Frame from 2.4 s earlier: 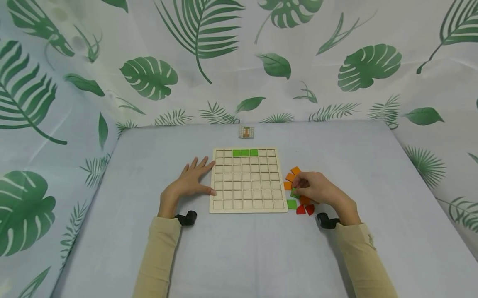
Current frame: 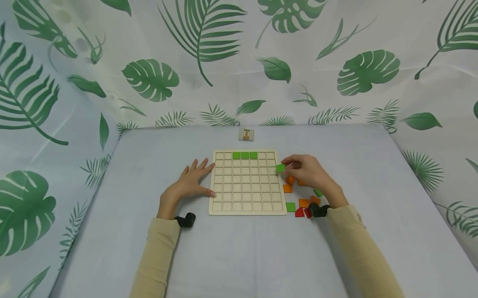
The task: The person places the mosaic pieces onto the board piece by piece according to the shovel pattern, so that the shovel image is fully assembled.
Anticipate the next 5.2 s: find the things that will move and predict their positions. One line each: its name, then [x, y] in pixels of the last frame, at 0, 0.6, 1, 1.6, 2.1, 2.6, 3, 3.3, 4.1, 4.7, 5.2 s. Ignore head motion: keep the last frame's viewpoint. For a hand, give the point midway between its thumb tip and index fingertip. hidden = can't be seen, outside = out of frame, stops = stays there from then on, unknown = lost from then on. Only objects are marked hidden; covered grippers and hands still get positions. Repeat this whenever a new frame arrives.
orange square tile: hidden hidden hidden [295, 174] [294, 170] [289, 166] [284, 163] [279, 161] [263, 158] [254, 156] [247, 160]
right hand: [290, 168] [294, 169] [295, 170] [302, 173] [300, 169] [296, 165] [293, 162] [287, 160] [272, 157] [263, 156] [256, 159]

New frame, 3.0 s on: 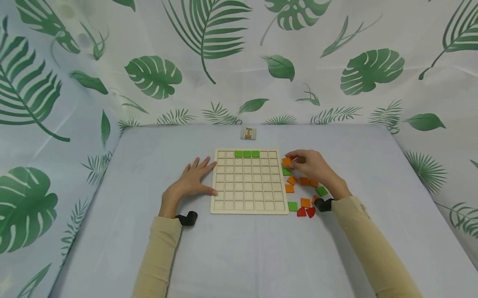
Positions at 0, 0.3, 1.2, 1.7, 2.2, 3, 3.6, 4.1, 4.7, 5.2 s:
orange square tile: [287, 162] [281, 160] [265, 156] [256, 155] [249, 158] stops
right hand: [295, 161] [290, 159] [274, 156] [265, 155] [258, 158] [255, 160] [255, 162] [256, 162] [266, 164] [276, 168]

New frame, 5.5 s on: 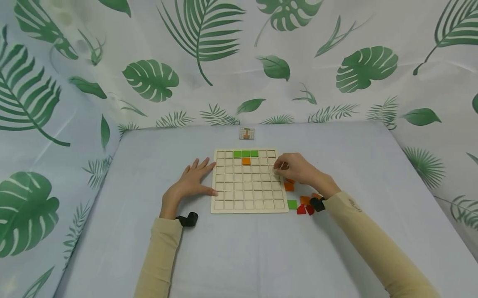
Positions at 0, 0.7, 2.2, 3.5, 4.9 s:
orange square tile: [290, 180] [290, 180] [290, 177] [282, 169] [260, 165]
right hand: [283, 171] [296, 176] [296, 174] [292, 168] [269, 164]

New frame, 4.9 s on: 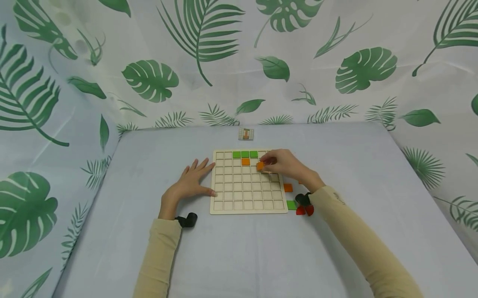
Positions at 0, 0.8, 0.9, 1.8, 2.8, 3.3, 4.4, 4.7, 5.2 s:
orange square tile: [260, 166] [249, 167] stops
right hand: [269, 165] [257, 167] [256, 167] [254, 169] [256, 169] [262, 170] [280, 179] [284, 182] [290, 187]

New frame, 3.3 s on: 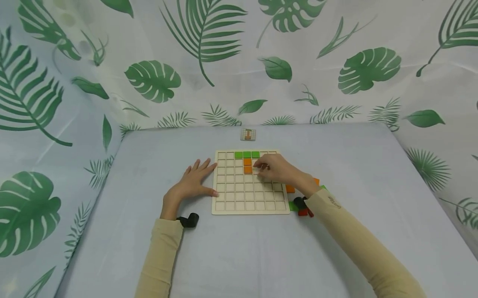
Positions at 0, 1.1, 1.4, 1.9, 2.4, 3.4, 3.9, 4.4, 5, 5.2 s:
orange square tile: [290, 189] [290, 189] [290, 189] [290, 189] [290, 189] [290, 189] [291, 186] [288, 182] [278, 177] [276, 176]
right hand: [264, 170] [282, 180] [286, 183] [292, 188] [296, 191] [297, 190] [296, 185] [296, 179] [287, 176] [284, 175]

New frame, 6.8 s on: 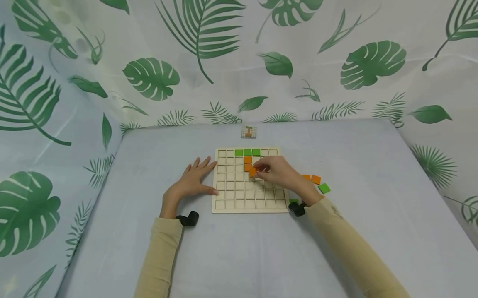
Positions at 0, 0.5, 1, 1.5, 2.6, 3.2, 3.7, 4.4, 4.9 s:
right hand: [262, 172] [257, 174] [256, 175] [257, 177] [274, 170] [293, 165] [304, 168] [310, 175] [310, 178]

